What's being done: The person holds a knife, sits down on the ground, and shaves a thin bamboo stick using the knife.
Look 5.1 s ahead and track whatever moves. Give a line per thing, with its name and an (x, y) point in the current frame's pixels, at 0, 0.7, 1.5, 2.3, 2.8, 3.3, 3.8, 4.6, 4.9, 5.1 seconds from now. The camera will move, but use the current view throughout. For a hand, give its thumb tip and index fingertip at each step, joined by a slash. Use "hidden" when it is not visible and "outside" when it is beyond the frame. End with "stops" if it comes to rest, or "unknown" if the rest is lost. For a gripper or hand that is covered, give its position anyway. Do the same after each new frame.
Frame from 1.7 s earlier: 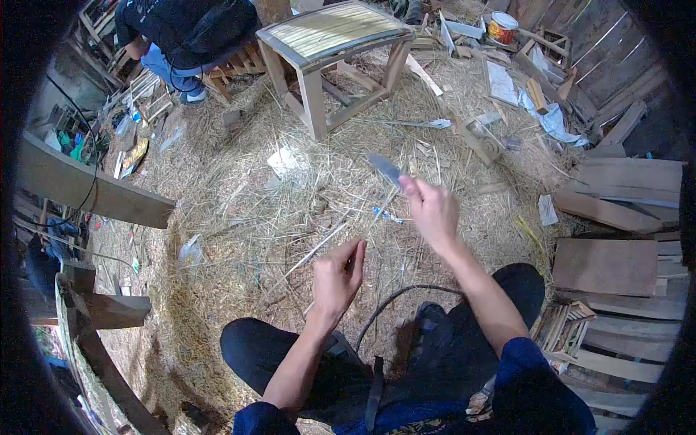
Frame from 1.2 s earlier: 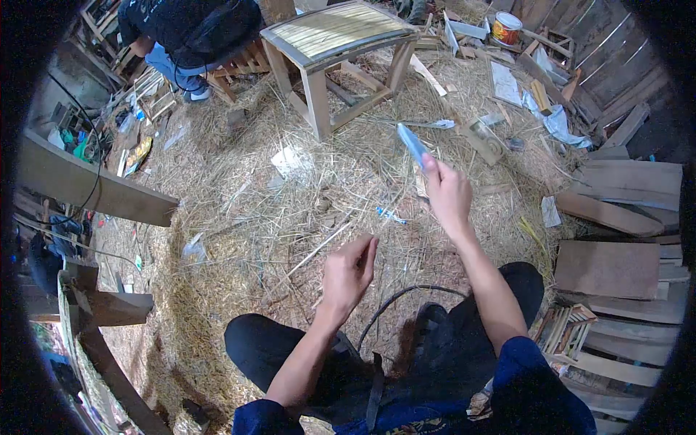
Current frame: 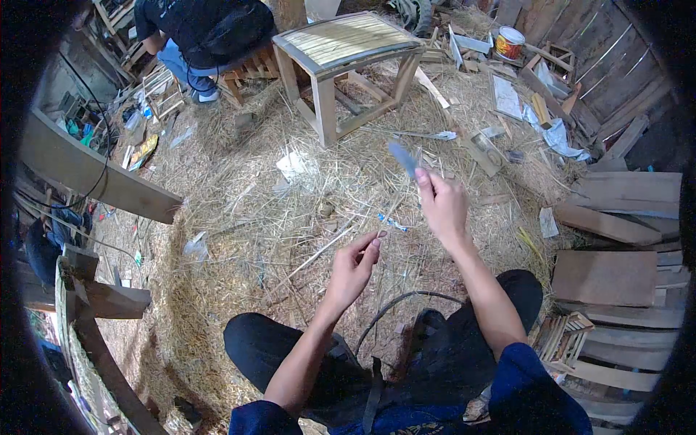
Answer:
steel-bladed knife: (412, 170) (402, 182) (412, 175) (419, 166) (437, 156) (395, 193) (399, 179) (393, 187) (401, 187) (422, 160)
left hand: (376, 244)/(380, 232) (370, 243)/(371, 231) (370, 246)/(370, 234) (373, 249)/(374, 238) (373, 250)/(375, 237) (369, 247)/(367, 237) stops
right hand: (420, 173)/(423, 187) (412, 184)/(414, 196) (417, 181)/(422, 195) (424, 171)/(421, 191) (434, 165)/(426, 174) (407, 189)/(406, 206) (407, 184)/(409, 198) (406, 187)/(405, 198) (410, 189)/(406, 201) (427, 164)/(420, 182)

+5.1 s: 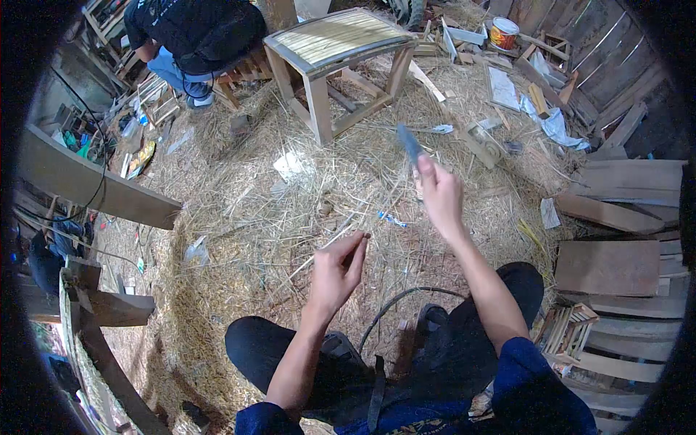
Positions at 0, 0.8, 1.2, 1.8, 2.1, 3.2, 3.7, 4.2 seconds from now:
steel-bladed knife: (416, 156) (417, 156) (414, 161) (375, 201) (374, 203) (373, 197) (389, 179) (376, 198)
thin bamboo stick: (385, 202) (386, 200) (389, 199) (382, 198) (378, 198) (379, 191) (380, 184) (376, 182)
right hand: (422, 160)/(416, 178) (422, 163)/(417, 179) (420, 167)/(415, 185) (386, 201)/(389, 207) (386, 202)/(392, 211) (381, 202)/(385, 209) (396, 181)/(400, 198) (385, 198)/(388, 209)

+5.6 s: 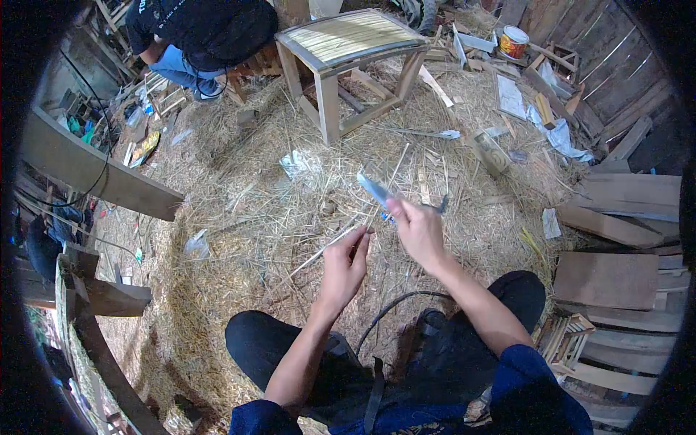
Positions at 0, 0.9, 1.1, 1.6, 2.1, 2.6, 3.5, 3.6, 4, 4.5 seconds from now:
steel-bladed knife: (384, 199) (380, 197) (406, 176) (365, 221) (396, 184) (390, 190) (367, 214) (402, 181) (404, 181) (377, 209)
right hand: (391, 202)/(393, 216) (394, 200)/(395, 212) (413, 182)/(412, 200) (380, 219)/(385, 224) (401, 192)/(402, 203) (400, 195)/(395, 202) (380, 219)/(384, 220) (402, 191)/(403, 198) (404, 191)/(406, 200) (387, 215)/(390, 224)

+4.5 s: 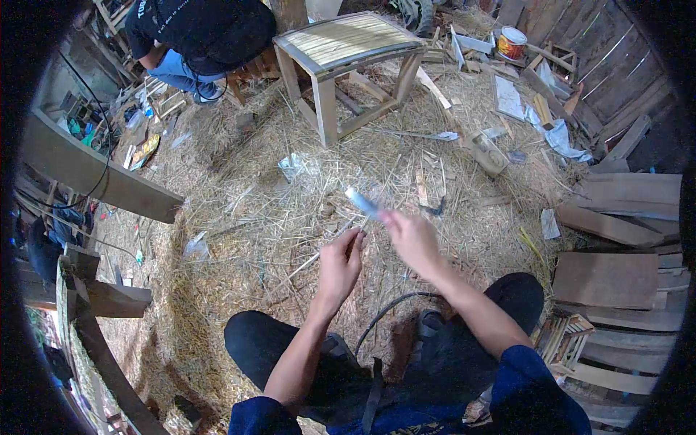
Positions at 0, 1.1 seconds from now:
thin bamboo stick: (381, 196) (358, 229)
left hand: (362, 237)/(360, 232) (335, 236)/(340, 227)
right hand: (383, 217)/(386, 226) (378, 234)/(387, 232)

